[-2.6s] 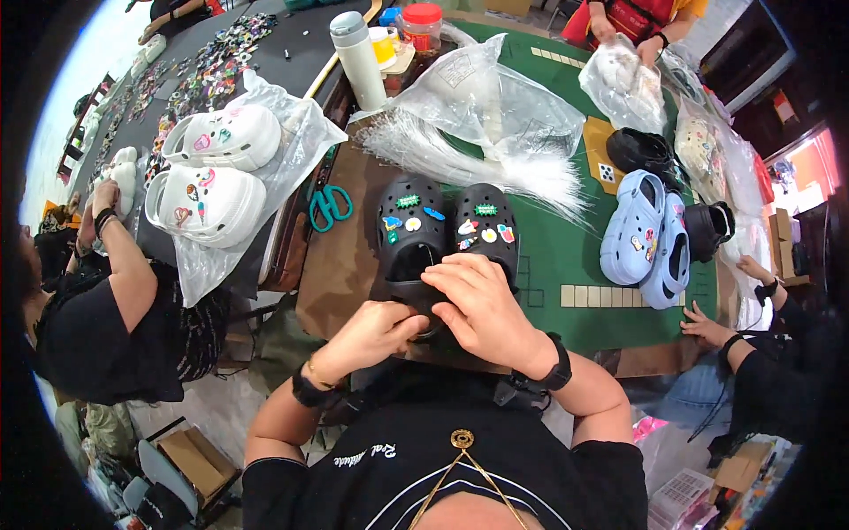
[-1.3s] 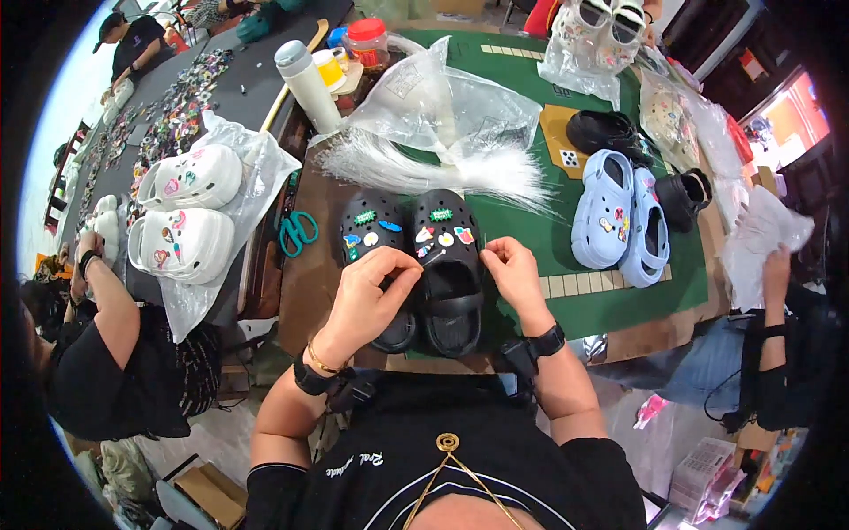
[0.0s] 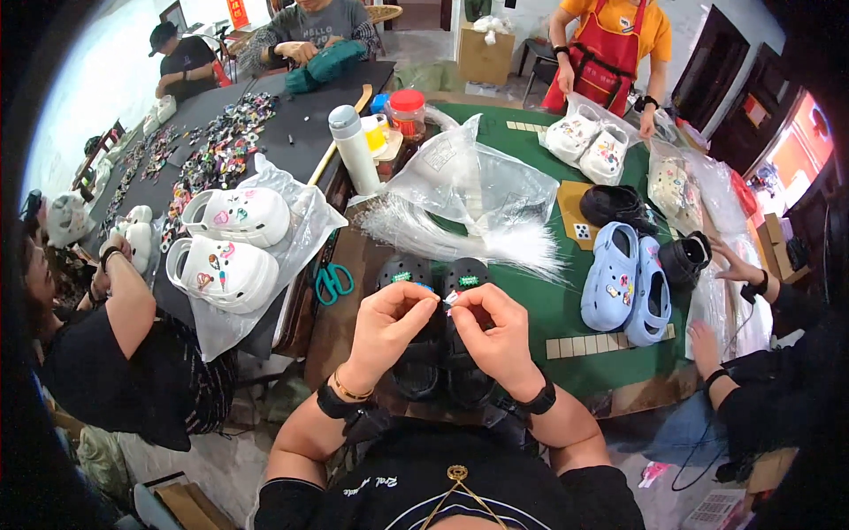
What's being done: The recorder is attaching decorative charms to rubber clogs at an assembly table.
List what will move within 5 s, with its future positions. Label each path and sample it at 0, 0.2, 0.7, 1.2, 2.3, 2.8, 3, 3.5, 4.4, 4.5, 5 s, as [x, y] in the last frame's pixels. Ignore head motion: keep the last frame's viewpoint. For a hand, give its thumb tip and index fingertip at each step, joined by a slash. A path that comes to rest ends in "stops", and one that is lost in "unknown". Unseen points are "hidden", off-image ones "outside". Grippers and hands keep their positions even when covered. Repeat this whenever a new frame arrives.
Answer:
black clog with charms: [406, 285] [406, 285] [406, 285] [406, 285] [406, 285] [406, 285] [406, 285] [406, 285] [404, 318] [408, 316] [625, 228]
black clog with charms: [466, 285] [466, 285] [466, 285] [466, 285] [466, 285] [466, 285] [466, 285] [466, 285] [466, 312] [466, 311] [674, 241]
white clog with pink charms: [239, 215] [239, 215] [239, 215] [239, 215] [239, 215] [239, 215] [239, 215] [246, 212] [231, 215] [232, 209] [354, 283]
white clog with ice cream charms: [223, 272] [223, 272] [223, 272] [223, 272] [223, 272] [223, 272] [223, 272] [231, 269] [243, 272] [247, 272] [357, 369]
left hand: [430, 302]/[434, 300] [431, 303]/[433, 300] [433, 305]/[434, 301] [436, 308]/[435, 305] [446, 313]/[442, 307] [444, 327]/[437, 324] [441, 325]/[435, 325] [180, 236]/[189, 210] [199, 241]/[195, 238] [199, 246]/[193, 243] [299, 325]/[296, 314]

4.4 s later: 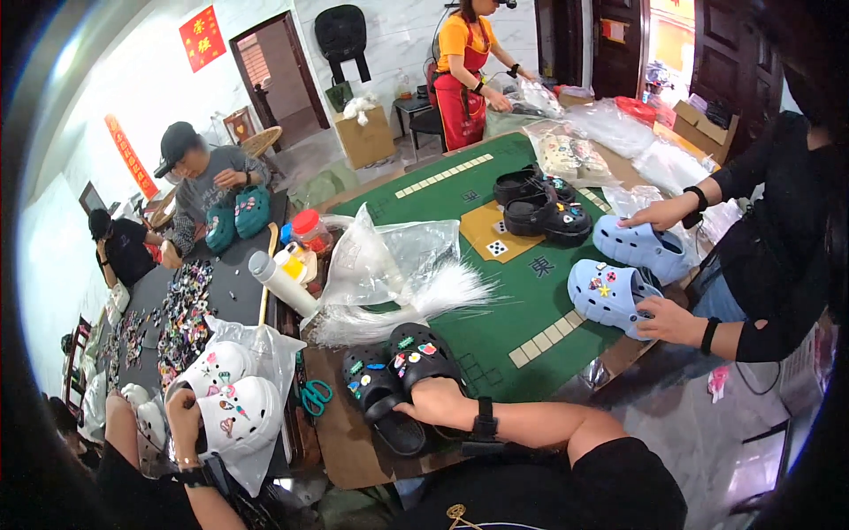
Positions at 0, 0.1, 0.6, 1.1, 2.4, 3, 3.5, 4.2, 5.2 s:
black clog with charms: [381, 397] [383, 394] [523, 224] [528, 254] stops
black clog with charms: [427, 368] [427, 367] [573, 204] [595, 263] stops
white clog with pink charms: [212, 374] [210, 368] [326, 388] [378, 399] [375, 406] stops
white clog with ice cream charms: [241, 415] [243, 413] [355, 451] [437, 401] [425, 388] [427, 387] stops
left hand: [197, 402]/[192, 401] [198, 405]/[192, 404] [296, 436]/[290, 428] [382, 417]/[378, 413] [378, 434]/[351, 398] [356, 443]/[353, 433] [372, 439]/[353, 417] [371, 431]/[359, 420] [379, 440]/[353, 419]
right hand: [398, 415]/[422, 403] [402, 405]/[422, 398] [553, 216]/[564, 217] [479, 370]/[473, 345] [446, 392]/[435, 371] [453, 392]/[441, 374] [454, 402]/[438, 371] [460, 330]/[460, 319] [487, 325]/[489, 327]

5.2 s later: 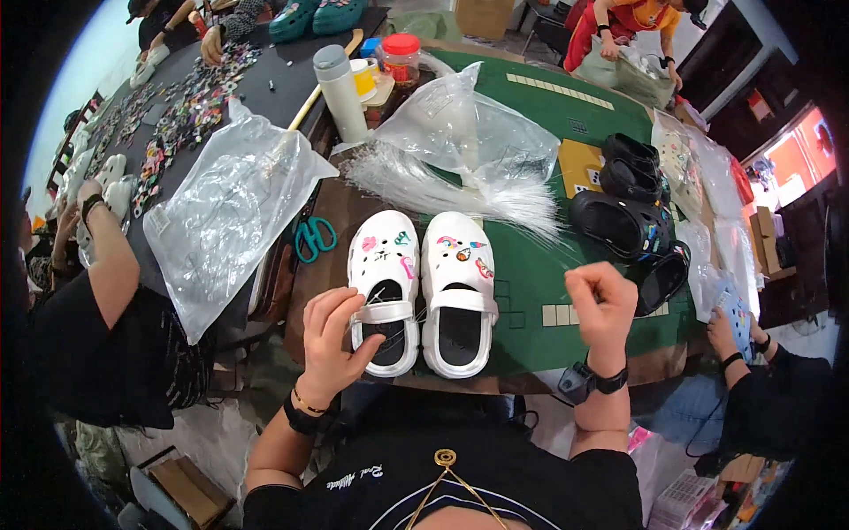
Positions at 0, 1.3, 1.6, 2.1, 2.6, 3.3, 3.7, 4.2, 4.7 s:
thin clear plastic tie: [557, 260] [429, 339] [405, 344] [443, 383] [440, 382] [445, 382] [428, 319] [421, 318] [424, 311]
left hand: [374, 333]/[359, 299] [370, 314]/[394, 325] [327, 318]/[351, 338] [393, 363]/[386, 391] [399, 390]/[388, 417] [400, 370]/[394, 403] [392, 334]/[398, 359] [340, 330]/[344, 348] [347, 274]/[351, 285]
right hand: [571, 278]/[572, 281] [472, 376]/[472, 370] [465, 375]/[463, 369] [479, 329]/[480, 323] [481, 327]/[481, 321] [483, 326]/[480, 321] [491, 327]/[485, 311] [523, 320]/[518, 307] [505, 278]/[496, 274]

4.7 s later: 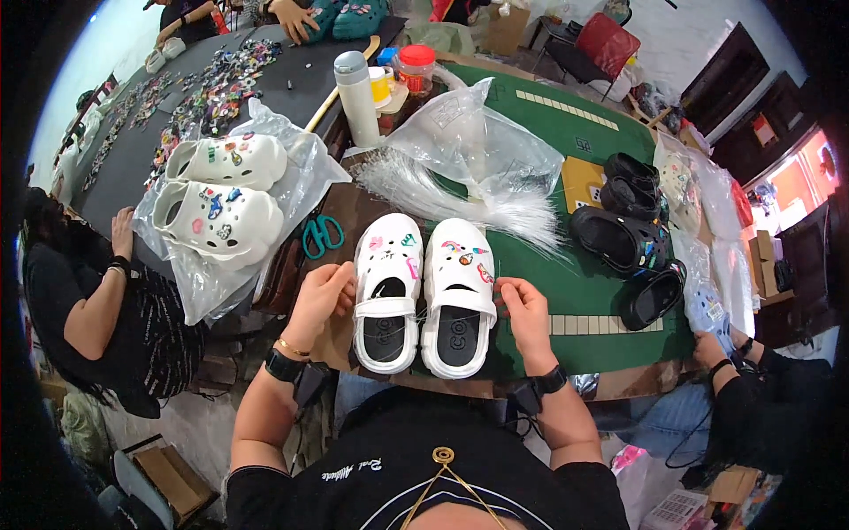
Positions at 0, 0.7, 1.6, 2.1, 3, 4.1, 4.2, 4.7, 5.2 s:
white clog with pink charms: [389, 291] [389, 291] [389, 291] [389, 291] [389, 291] [389, 291] [389, 291] [391, 286] [629, 206]
white clog with ice cream charms: [459, 295] [459, 295] [459, 295] [459, 295] [459, 295] [444, 303] [447, 298] [462, 295] [647, 282]
cream clog with colorful charms: [228, 160] [228, 160] [228, 160] [228, 160] [228, 160] [228, 160] [233, 159] [234, 158] [240, 135]
cream clog with blue charms: [219, 217] [219, 217] [219, 217] [219, 217] [219, 217] [219, 217] [222, 223] [221, 216] [238, 227]
thin clear plastic tie: [424, 313] [445, 240] [429, 248] [426, 255] [425, 259] hidden hidden hidden hidden
left hand: [352, 272]/[355, 283] [395, 236]/[401, 235] [409, 245]/[416, 253] [412, 249]/[419, 257] [415, 255]/[420, 264] [221, 187]/[224, 163] [180, 186]/[184, 155] [191, 178]/[187, 173] [182, 182]/[179, 174]
right hand: [504, 286]/[496, 281] [500, 222]/[498, 216] [447, 254]/[442, 253] [434, 261]/[432, 260] [433, 260]/[431, 260] [481, 297]/[468, 267] [472, 317]/[440, 287] [414, 320]/[410, 315] [667, 230]/[661, 210]

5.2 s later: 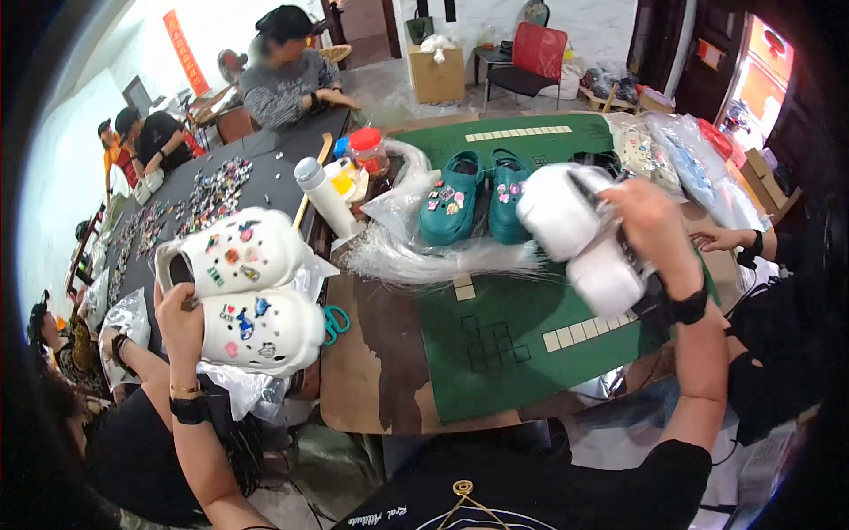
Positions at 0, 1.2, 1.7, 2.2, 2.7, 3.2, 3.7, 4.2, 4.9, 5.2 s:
white clog with ice cream charms: [608, 272] [604, 218] stops
cream clog with colorful charms: [236, 256] [397, 341] [392, 335] [391, 340] [394, 334] [387, 350] [389, 347] [387, 343] [388, 348] [383, 355]
cream clog with blue charms: [255, 331] [464, 360] [463, 356] [456, 350] stops
teal-handled scissors: [333, 322] [333, 322] [333, 322] [333, 322] [349, 327] [360, 319] [440, 360] [418, 388] [413, 390] [417, 397]
clear plastic tie loop: hidden [398, 357] hidden hidden hidden hidden [402, 349] [401, 354] [394, 356] [379, 356]
left hand: [199, 303]/[195, 297] [375, 390]/[365, 381] [410, 360]/[416, 329] [434, 379]/[425, 380] [445, 374]/[434, 373] [434, 374]/[432, 370] [386, 352]/[381, 350] [387, 357]/[379, 356] [382, 361]/[374, 358] [365, 355]/[364, 359]
right hand: [623, 211]/[609, 196] [505, 333]/[510, 298] [457, 349]/[452, 324] [382, 322]/[375, 312] [357, 345]/[361, 329] [368, 316]/[371, 307] [448, 381]/[436, 377] [442, 382]/[414, 421] [321, 294]/[330, 308] [424, 399]/[421, 419]

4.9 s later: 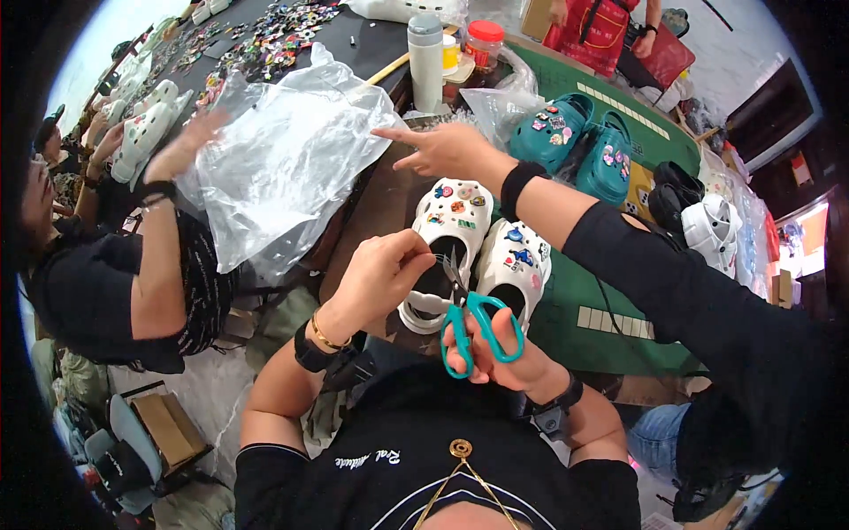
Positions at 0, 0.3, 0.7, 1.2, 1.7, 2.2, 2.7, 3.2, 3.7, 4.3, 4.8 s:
teal-handled scissors: [470, 311] [470, 321] [485, 341] [486, 349] [460, 352] [403, 211] [373, 195] stops
clear plastic tie loop: [442, 260] [423, 253] [398, 241] [230, 315] [294, 312] hidden hidden hidden hidden hidden hidden
left hand: [431, 260]/[421, 253] [412, 246]/[409, 250] [385, 215]/[393, 220] [523, 214]/[533, 200] [498, 190]/[530, 184] [402, 215]/[425, 179] [350, 316]/[349, 304] [423, 280]/[429, 222] [419, 332]/[422, 311] [424, 316]/[422, 289] [418, 296]/[416, 268]
right hand: [426, 151]/[405, 176] [484, 328]/[450, 345] [507, 356]/[476, 371] [505, 364]/[479, 371] [465, 375]/[467, 364] [412, 208]/[416, 206] [460, 198]/[461, 195] [509, 328]/[537, 271] [511, 369]/[520, 348] [513, 313]/[531, 296] [598, 263]/[601, 261]

